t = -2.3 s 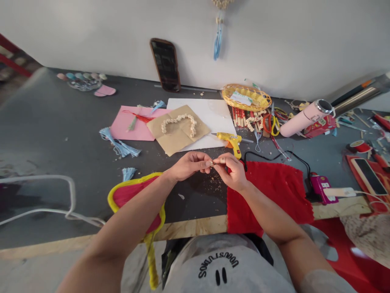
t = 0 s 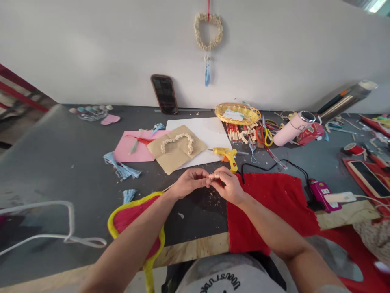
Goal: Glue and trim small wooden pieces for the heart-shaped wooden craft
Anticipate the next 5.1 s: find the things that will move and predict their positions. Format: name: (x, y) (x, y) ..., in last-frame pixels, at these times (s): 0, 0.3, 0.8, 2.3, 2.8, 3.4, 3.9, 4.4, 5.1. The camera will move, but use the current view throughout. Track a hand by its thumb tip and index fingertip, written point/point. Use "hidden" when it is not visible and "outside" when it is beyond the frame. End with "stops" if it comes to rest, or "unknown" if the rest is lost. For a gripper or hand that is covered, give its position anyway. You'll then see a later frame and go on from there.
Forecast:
small pale wooden piece: (210, 178) (212, 178) (221, 181) (240, 174) (240, 175) (234, 177) (229, 176) (229, 179) (227, 175)
left hand: (212, 182)/(210, 182) (211, 183)/(211, 179) (222, 185)/(221, 181) (161, 193)/(162, 187) (224, 178)/(223, 173) (235, 180)/(233, 179) (230, 179)/(229, 178) (229, 179)/(228, 181) (227, 177)/(227, 176)
right hand: (211, 181)/(208, 178) (212, 180)/(211, 179) (221, 182)/(222, 180) (242, 177)/(240, 173) (241, 177)/(240, 174) (236, 181)/(234, 173) (239, 177)/(236, 173) (229, 181)/(228, 175) (235, 178)/(236, 179)

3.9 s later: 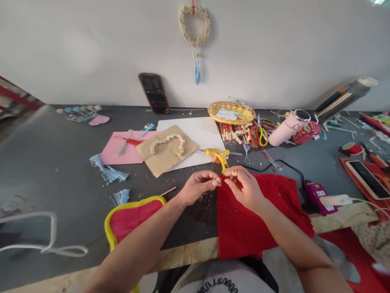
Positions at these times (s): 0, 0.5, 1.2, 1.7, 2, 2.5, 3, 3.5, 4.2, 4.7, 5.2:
right hand: (228, 181)/(224, 177) (218, 186)/(216, 180) (224, 182)/(225, 184) (232, 177)/(229, 181) (220, 187)/(216, 181) (229, 181)/(223, 180) (219, 188)/(218, 180) (218, 187)/(219, 183) (221, 184)/(218, 180) stops

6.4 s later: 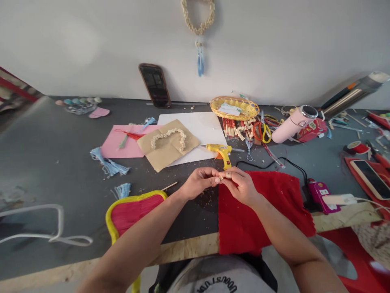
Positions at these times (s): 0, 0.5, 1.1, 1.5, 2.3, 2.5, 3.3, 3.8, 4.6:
small pale wooden piece: (221, 178) (220, 179) (219, 171) (190, 168) (148, 152) (151, 151) (150, 151) (152, 151) (196, 164)
left hand: (221, 180)/(219, 182) (221, 181)/(220, 180) (218, 175)/(214, 171) (192, 174)/(190, 163) (150, 156)/(151, 151) (150, 155)/(151, 152) (150, 155)/(153, 152) (151, 155)/(153, 152) (200, 167)/(198, 161)
right hand: (223, 180)/(218, 175) (222, 180)/(217, 177) (226, 178)/(222, 172) (226, 179)/(221, 176) (224, 180)/(218, 179) (224, 180)/(218, 179) (224, 180)/(218, 180) (224, 180)/(218, 180) (226, 170)/(231, 157)

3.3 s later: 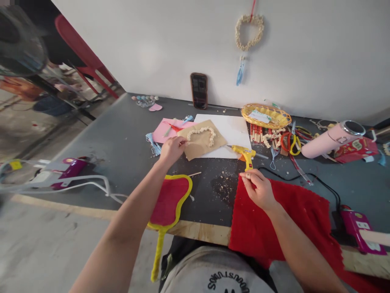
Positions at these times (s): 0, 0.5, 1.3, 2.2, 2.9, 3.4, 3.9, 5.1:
small pale wooden piece: (185, 142) (187, 142) (221, 159) (218, 158) (211, 149) (213, 151) (213, 154) (213, 154)
yellow hot glue gun: (246, 155) (246, 155) (246, 155) (250, 153) (254, 155) (255, 155) (282, 158) (299, 171)
left hand: (185, 145)/(187, 143) (186, 145)/(187, 143) (225, 161)/(223, 157) (217, 157)/(218, 154) (209, 149)/(209, 146) (211, 150)/(211, 148) (214, 156)/(213, 152) (212, 153)/(212, 151)
right hand: (245, 179)/(239, 177) (245, 179)/(239, 177) (247, 170)/(253, 160) (253, 162)/(258, 155) (261, 163)/(260, 159) (259, 164)/(263, 158) (288, 172)/(294, 165) (287, 144)/(291, 139)

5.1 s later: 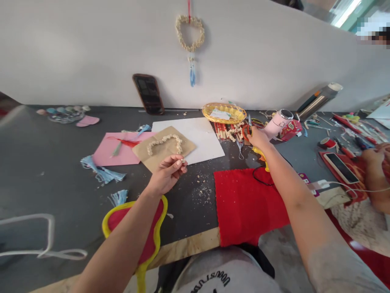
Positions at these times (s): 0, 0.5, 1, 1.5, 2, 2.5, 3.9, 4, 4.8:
small pale wooden piece: (183, 162) (184, 162) (184, 163) (186, 165) (188, 167) (191, 170) stops
scissors with orange and yellow handles: (249, 130) (251, 129) (255, 121) (252, 134) (210, 173) stops
left hand: (182, 162)/(182, 159) (182, 163)/(183, 159) (182, 165)/(183, 162) (184, 166)/(185, 163) (190, 170)/(191, 166) stops
right hand: (248, 136)/(250, 130) (250, 132)/(254, 126) (250, 122)/(256, 117) (244, 136)/(245, 128) (207, 184)/(207, 166) stops

